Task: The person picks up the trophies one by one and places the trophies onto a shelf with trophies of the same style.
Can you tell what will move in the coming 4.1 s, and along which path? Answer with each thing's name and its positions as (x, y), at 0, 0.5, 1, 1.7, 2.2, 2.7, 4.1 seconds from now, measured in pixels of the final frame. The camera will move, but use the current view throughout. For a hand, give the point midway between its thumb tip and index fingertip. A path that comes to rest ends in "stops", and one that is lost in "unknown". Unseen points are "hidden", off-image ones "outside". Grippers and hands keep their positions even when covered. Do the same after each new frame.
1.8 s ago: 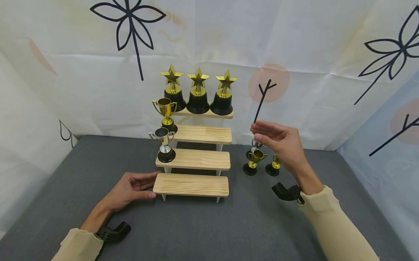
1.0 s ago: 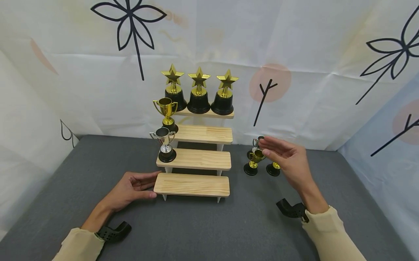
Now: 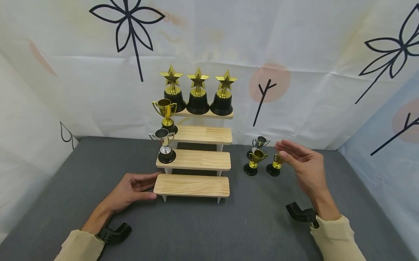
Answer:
right hand: (281, 147) (294, 144) (291, 150) (278, 160) (276, 163) stops

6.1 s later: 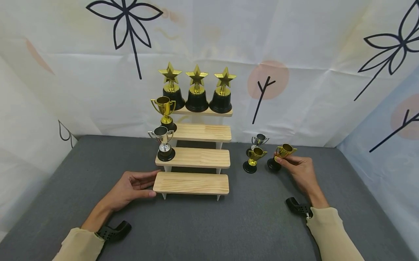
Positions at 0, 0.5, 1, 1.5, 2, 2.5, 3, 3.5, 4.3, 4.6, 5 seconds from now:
gold cup trophy: (280, 157) (283, 154) (286, 150) (286, 149) (284, 149) (272, 146) (259, 138) (239, 128) (219, 116) (212, 116) (205, 117)
right hand: (276, 156) (279, 153) (281, 149) (280, 148) (278, 148) (267, 146) (253, 139) (234, 130) (214, 118) (206, 118) (200, 119)

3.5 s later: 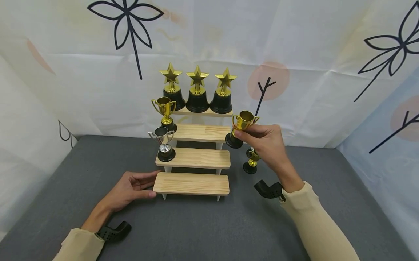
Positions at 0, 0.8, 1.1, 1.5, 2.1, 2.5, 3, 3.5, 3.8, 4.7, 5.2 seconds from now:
gold cup trophy: (240, 129) (220, 117) (212, 116) (206, 117) (203, 120) (202, 120) (200, 119) stops
right hand: (234, 131) (214, 119) (206, 118) (200, 120) (198, 122) (197, 122) (195, 121) stops

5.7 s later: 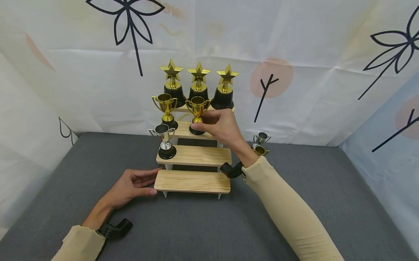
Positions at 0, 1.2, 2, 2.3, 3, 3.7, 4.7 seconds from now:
right hand: (192, 121) (203, 120) (217, 127) (223, 130) (240, 139) (254, 142) (272, 141)

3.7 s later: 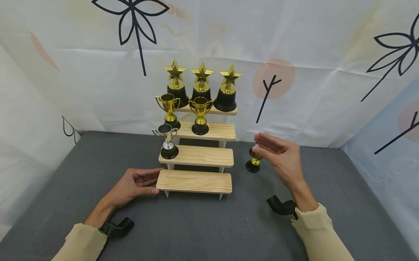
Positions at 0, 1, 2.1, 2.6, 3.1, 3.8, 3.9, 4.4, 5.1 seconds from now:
right hand: (257, 142) (274, 142) (261, 155) (257, 159) (256, 160) (254, 160) stops

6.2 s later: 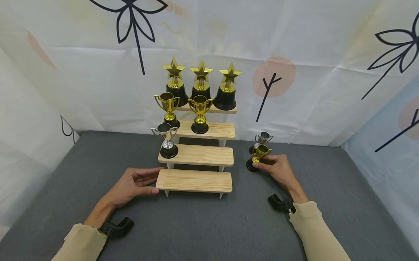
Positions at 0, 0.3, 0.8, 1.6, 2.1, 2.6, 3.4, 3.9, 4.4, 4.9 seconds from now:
gold cup trophy: (257, 158) (258, 157) (260, 154) (263, 149) (264, 147) (267, 145) (265, 137) (259, 128) (248, 120) (239, 117)
right hand: (253, 161) (254, 160) (256, 157) (257, 152) (259, 149) (261, 148) (259, 140) (252, 132) (242, 124) (234, 121)

